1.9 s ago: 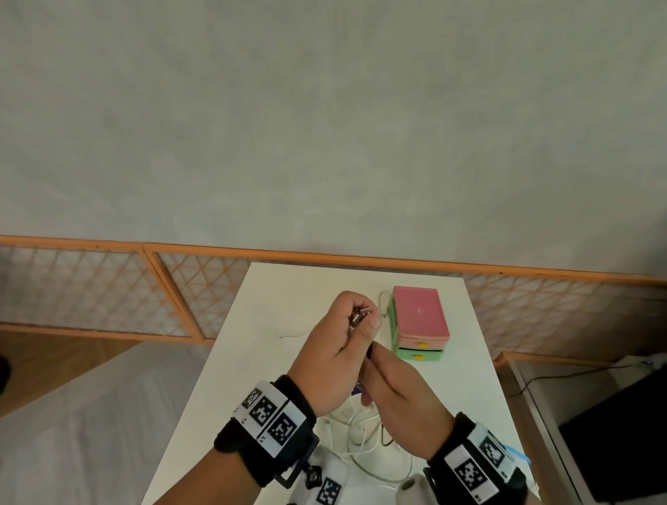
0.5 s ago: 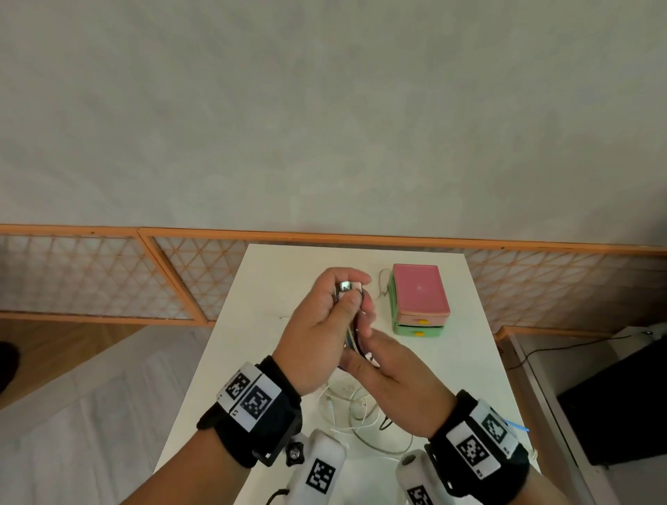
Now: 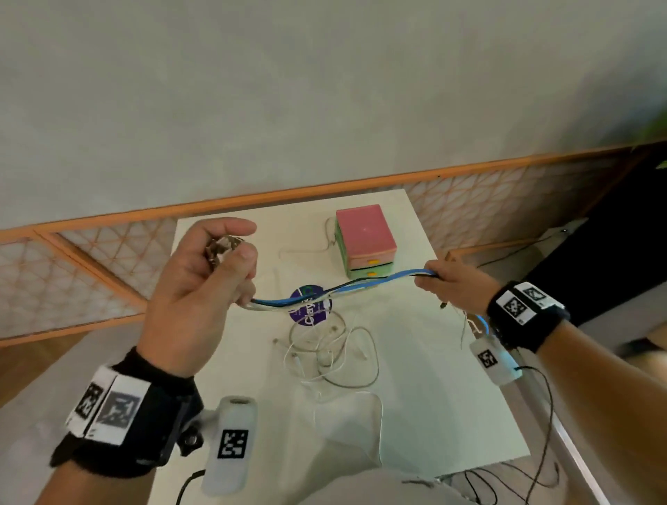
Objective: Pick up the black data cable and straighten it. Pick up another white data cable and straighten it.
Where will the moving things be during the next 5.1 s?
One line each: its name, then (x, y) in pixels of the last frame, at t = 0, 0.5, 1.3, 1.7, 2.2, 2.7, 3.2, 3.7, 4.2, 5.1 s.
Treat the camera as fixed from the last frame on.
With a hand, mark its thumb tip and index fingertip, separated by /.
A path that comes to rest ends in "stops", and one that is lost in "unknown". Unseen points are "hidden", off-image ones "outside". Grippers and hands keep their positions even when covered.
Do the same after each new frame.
bundle of blue, black and white data cables: (339, 289) (329, 383) (327, 378) (330, 358) (357, 360) (339, 374) (344, 357) (331, 354) (328, 347) (312, 298)
off-white braided data cable: (339, 370) (345, 335) (320, 305) (326, 313) (386, 276) (385, 298) (362, 323) (325, 305) (327, 306) (361, 303)
left hand: (241, 249)/(250, 233) (289, 314)/(301, 304) (294, 325)/(299, 324) (319, 314)/(309, 311) (282, 349)/(271, 363) (332, 335)/(330, 349) (294, 336)/(294, 343) (314, 303)/(310, 309) (320, 301)/(317, 302) (321, 290)/(331, 271)
right hand: (417, 280)/(433, 289) (361, 321)/(354, 325) (317, 307)/(317, 312) (340, 311)/(335, 318) (465, 224)/(454, 220) (331, 327)/(322, 314) (407, 296)/(407, 291) (347, 311)/(360, 327) (348, 314)/(348, 320) (295, 348)/(287, 321)

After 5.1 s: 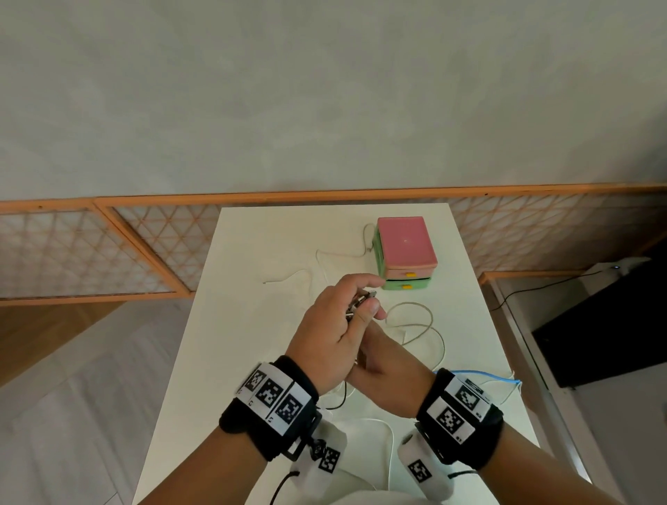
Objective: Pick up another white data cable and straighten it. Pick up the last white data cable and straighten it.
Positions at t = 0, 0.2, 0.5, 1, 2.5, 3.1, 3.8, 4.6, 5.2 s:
bundle of blue, black and white data cables: (360, 307) (362, 301) (361, 319) (407, 320) (376, 352) (388, 356) (405, 343) (340, 401) (351, 412)
left hand: (371, 301)/(384, 283) (377, 295)/(390, 286) (406, 313)/(386, 323) (370, 298)/(359, 313) (280, 263)/(271, 285) (358, 291)/(344, 312) (322, 287)/(321, 309) (304, 343)/(296, 365) (311, 359)/(297, 379)
right hand: (336, 355)/(330, 326) (343, 341)/(329, 325) (344, 347)/(342, 355) (453, 312)/(472, 325) (621, 372)/(613, 365) (384, 383)/(385, 323) (531, 362)/(540, 371) (365, 359)/(357, 353) (382, 372)/(369, 359)

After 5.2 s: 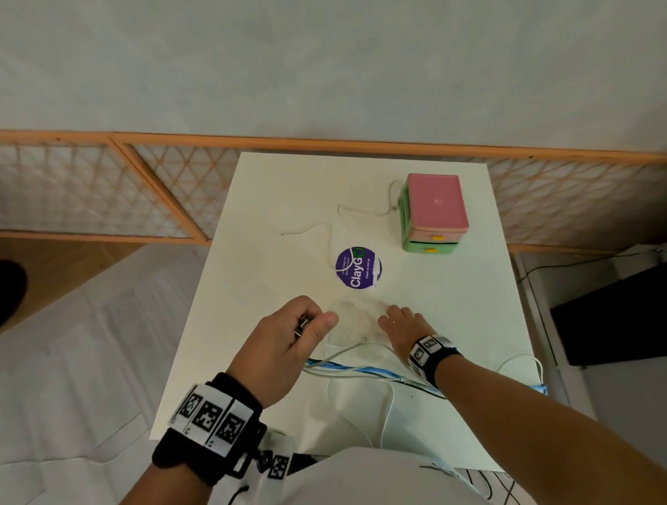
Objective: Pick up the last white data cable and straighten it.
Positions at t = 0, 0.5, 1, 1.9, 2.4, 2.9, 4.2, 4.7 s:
bundle of blue, black and white data cables: (370, 371) (389, 361) (387, 359) (362, 349) (337, 315) (382, 325) (343, 321) (400, 336)
white data cable: (363, 323) (401, 307) (404, 303) (372, 321) (345, 306) (398, 297) (365, 319) hidden
left hand: (331, 314)/(315, 333) (350, 305)/(333, 318) (362, 301)/(345, 315) (362, 277)/(340, 286) (336, 244)/(320, 262) (302, 228)/(290, 245) (345, 241)/(327, 260) (353, 235)/(339, 258)
right hand: (396, 333)/(384, 320) (408, 337)/(407, 334) (412, 300)/(398, 293) (381, 312)/(378, 321) (364, 321)/(362, 335) (453, 309)/(455, 318) (330, 335)/(353, 338) (434, 368)/(455, 372)

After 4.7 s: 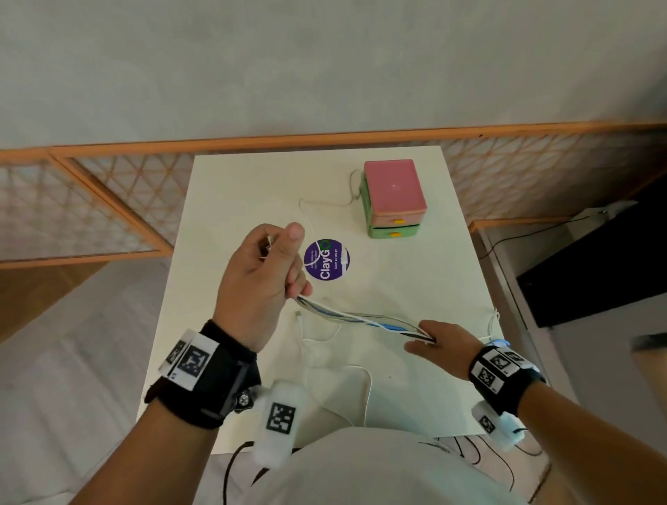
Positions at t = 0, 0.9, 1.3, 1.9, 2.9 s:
bundle of blue, black and white data cables: (365, 320) (317, 389) (307, 400) (339, 357) (395, 299)
flat white data cable: (368, 378) (368, 378) (367, 422) (382, 337) (416, 238)
left hand: (299, 225)/(289, 250) (282, 317)/(266, 339) (283, 325)/(263, 345) (281, 310)/(259, 326) (403, 222)/(392, 226)
right hand: (406, 347)/(425, 347) (303, 331)/(297, 328) (303, 339)/(310, 320) (367, 295)/(365, 295) (399, 255)/(399, 255)

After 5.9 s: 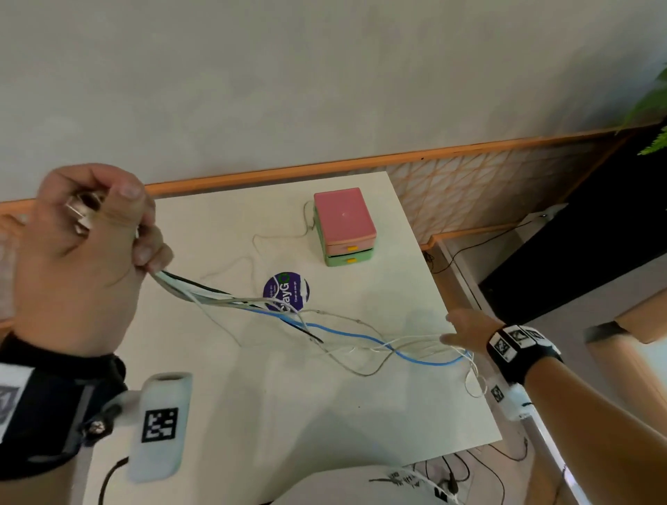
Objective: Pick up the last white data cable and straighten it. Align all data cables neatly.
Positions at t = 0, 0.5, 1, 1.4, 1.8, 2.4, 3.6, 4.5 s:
bundle of blue, black and white data cables: hidden (238, 343) (234, 337) (277, 347) (356, 347) (298, 362) (313, 363) (287, 247)
thin white data cable: (255, 245) (255, 245) (250, 251) (262, 289) (339, 271) (292, 318) (341, 281) hidden
right hand: (438, 344)/(449, 330) (284, 298)/(264, 281) (274, 301)/(277, 296) (278, 290)/(270, 288) (347, 229)/(336, 231) (322, 348)/(323, 356) (341, 203)/(316, 200) (280, 248)/(252, 232)

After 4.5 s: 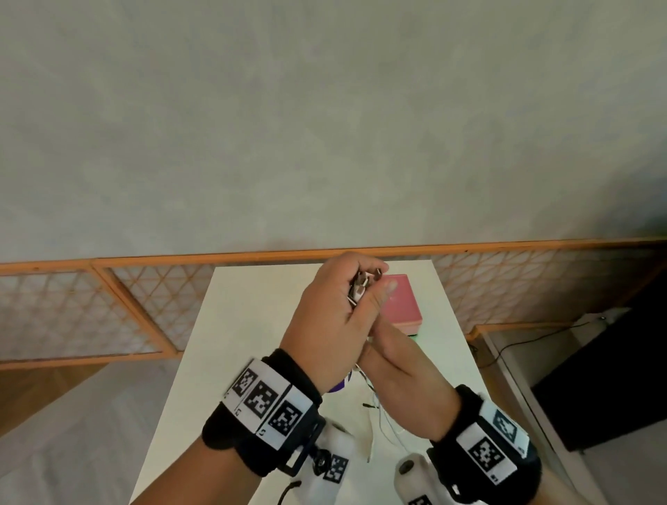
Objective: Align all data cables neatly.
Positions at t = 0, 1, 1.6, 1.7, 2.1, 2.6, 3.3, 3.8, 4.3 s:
bundle of blue, black and white data cables: (363, 333) (336, 319) (341, 354) (341, 354) (345, 338) (354, 342) (341, 345) (337, 344) (313, 325)
left hand: (388, 281)/(389, 271) (312, 253)/(348, 274) (319, 261)/(363, 283) (325, 266)/(359, 294) (305, 260)/(333, 253) (337, 302)/(339, 271) (313, 288)/(323, 278) (336, 289)/(348, 269) (292, 254)/(289, 246)
right hand: (354, 333)/(334, 316) (332, 320)/(327, 344) (337, 306)/(325, 347) (335, 307)/(328, 353) (338, 310)/(327, 341) (353, 294)/(337, 334) (344, 303)/(325, 330) (331, 316)/(328, 341) (318, 355)/(339, 362)

